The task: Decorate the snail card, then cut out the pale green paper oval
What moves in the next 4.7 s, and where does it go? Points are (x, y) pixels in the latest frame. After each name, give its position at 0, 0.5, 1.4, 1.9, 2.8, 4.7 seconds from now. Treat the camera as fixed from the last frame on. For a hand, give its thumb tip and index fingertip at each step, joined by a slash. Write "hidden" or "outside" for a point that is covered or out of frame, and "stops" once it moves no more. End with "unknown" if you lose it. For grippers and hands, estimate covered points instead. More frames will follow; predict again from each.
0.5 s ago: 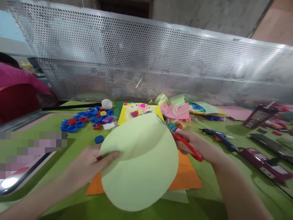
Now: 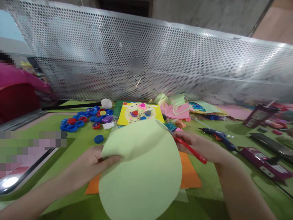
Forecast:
pale green paper oval: (141, 169) (139, 158) (136, 165) (136, 170) (134, 177) (133, 179)
left hand: (121, 157)/(117, 170) (117, 144)/(103, 159) (114, 144)/(95, 161) (116, 147)/(95, 165) (119, 148)/(100, 163) (120, 150)/(102, 163)
right hand: (172, 144)/(169, 142) (170, 145)/(173, 146) (169, 147)/(172, 149) (172, 147)/(171, 150) (170, 149)/(175, 150) unknown

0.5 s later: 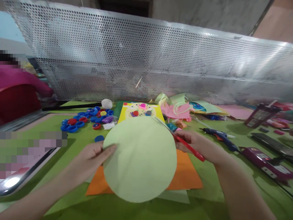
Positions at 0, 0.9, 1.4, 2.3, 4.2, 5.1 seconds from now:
pale green paper oval: (140, 159) (136, 166) (136, 171) (135, 178) (133, 180) (125, 173)
red-handled scissors: (179, 138) (175, 141) (174, 141) (177, 144) hidden (176, 150)
left hand: (117, 145)/(103, 160) (115, 145)/(95, 162) (116, 148)/(95, 166) (119, 149)/(100, 164) (120, 151)/(102, 164) (116, 145)/(99, 153)

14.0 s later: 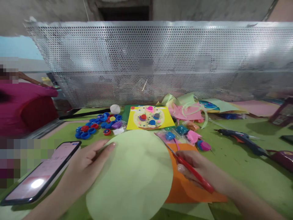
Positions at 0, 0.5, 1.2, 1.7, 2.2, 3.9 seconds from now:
pale green paper oval: (131, 177) (130, 174) (150, 163) (158, 131) (158, 139) hidden
red-handled scissors: (182, 162) (183, 162) (195, 137) (186, 136) (184, 138) (196, 148)
left hand: (113, 146)/(104, 159) (114, 146)/(110, 155) (121, 140)/(137, 152) (176, 176)/(174, 156) (188, 196)/(190, 158) unknown
right hand: (171, 164)/(186, 171) (172, 168)/(189, 171) (180, 143)/(189, 140) (178, 132)/(177, 130) (177, 130)/(176, 127) (187, 143)/(185, 145)

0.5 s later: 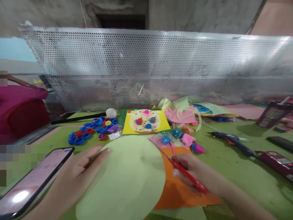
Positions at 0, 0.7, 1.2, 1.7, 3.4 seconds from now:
pale green paper oval: (125, 180) (145, 168) (154, 135) (154, 143) hidden
red-handled scissors: (177, 166) (188, 141) (180, 139) (179, 142) (189, 151)
left hand: (108, 152)/(104, 161) (116, 146)/(132, 157) (171, 181)/(169, 160) (181, 200)/(183, 162) unknown
right hand: (167, 173)/(183, 175) (174, 147)/(183, 144) (173, 136)/(173, 133) (172, 134)/(171, 131) (181, 147)/(179, 149)

